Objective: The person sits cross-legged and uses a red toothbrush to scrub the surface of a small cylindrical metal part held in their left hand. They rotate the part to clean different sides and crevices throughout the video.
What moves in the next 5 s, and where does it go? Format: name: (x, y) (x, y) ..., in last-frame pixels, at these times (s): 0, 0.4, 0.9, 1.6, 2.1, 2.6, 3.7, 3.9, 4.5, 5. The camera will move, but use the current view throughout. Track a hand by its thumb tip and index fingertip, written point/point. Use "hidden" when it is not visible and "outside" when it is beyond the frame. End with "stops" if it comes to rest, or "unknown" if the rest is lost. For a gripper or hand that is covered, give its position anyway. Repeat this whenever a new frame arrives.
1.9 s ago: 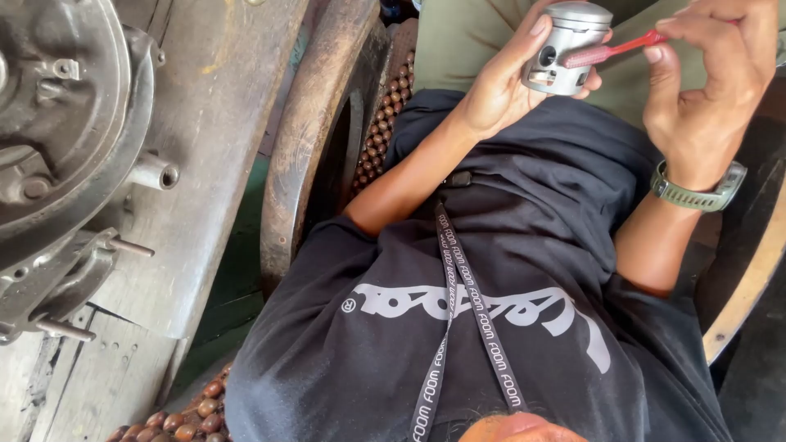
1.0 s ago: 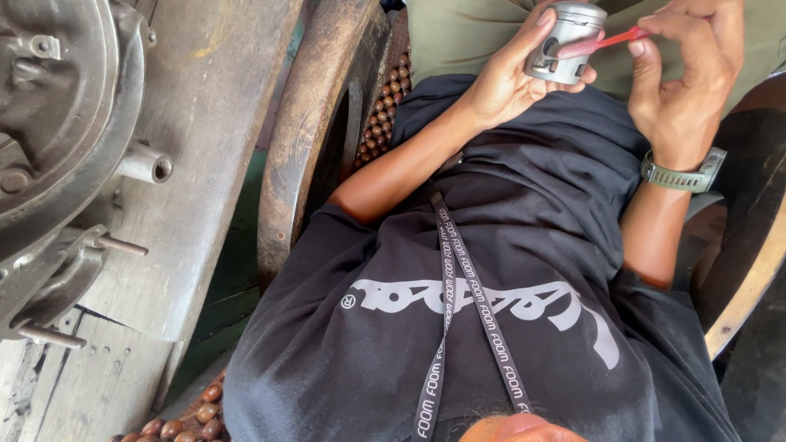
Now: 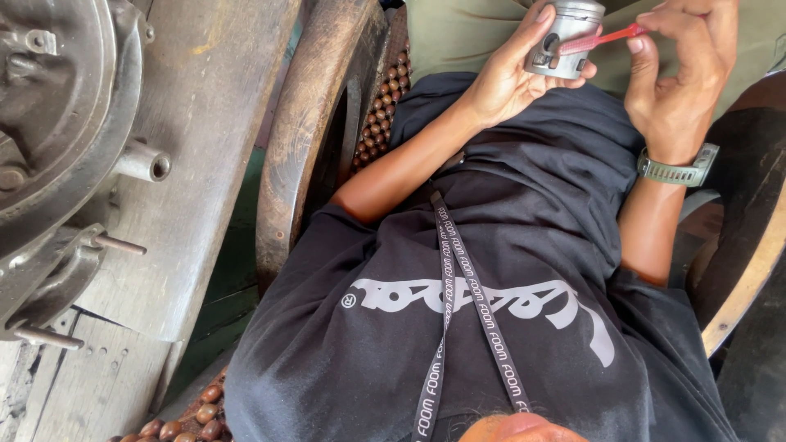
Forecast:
left hand: (548, 16)/(576, 18) (548, 15)/(572, 18) (549, 15)/(573, 19) (549, 15)/(578, 14) (548, 15)/(580, 14) (547, 15)/(580, 11) (546, 14)/(581, 10) (542, 12)/(595, 23) (550, 18)/(578, 26) (547, 15)/(581, 19)

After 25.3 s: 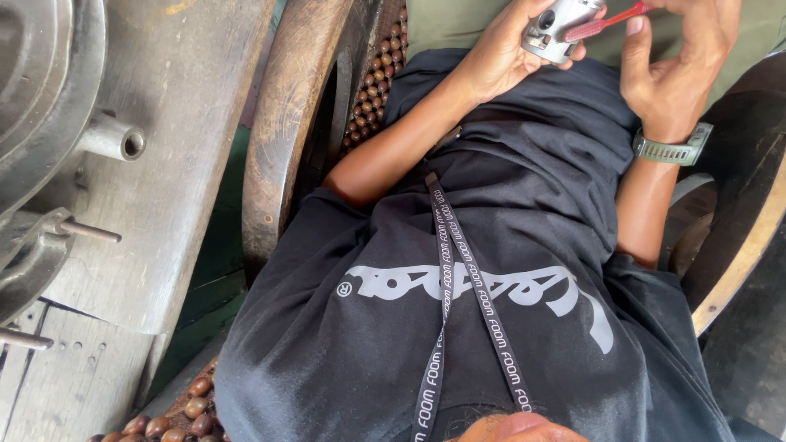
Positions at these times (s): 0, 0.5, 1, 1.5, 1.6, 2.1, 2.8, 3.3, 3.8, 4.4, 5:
red toothbrush: (640, 9) (640, 9) (643, 8) (648, 3) (639, 7) (646, 4) (636, 9) (633, 10) (638, 7) (638, 10) (655, 2)
right hand: (639, 15)/(643, 13) (641, 15)/(642, 14) (642, 15)/(646, 13) (648, 10)/(656, 8) (637, 15)/(639, 9) (644, 11)/(655, 7) (636, 14)/(637, 12) (632, 14)/(636, 12) (638, 15)/(642, 10) (639, 14)/(640, 9) (653, 11)/(662, 5)

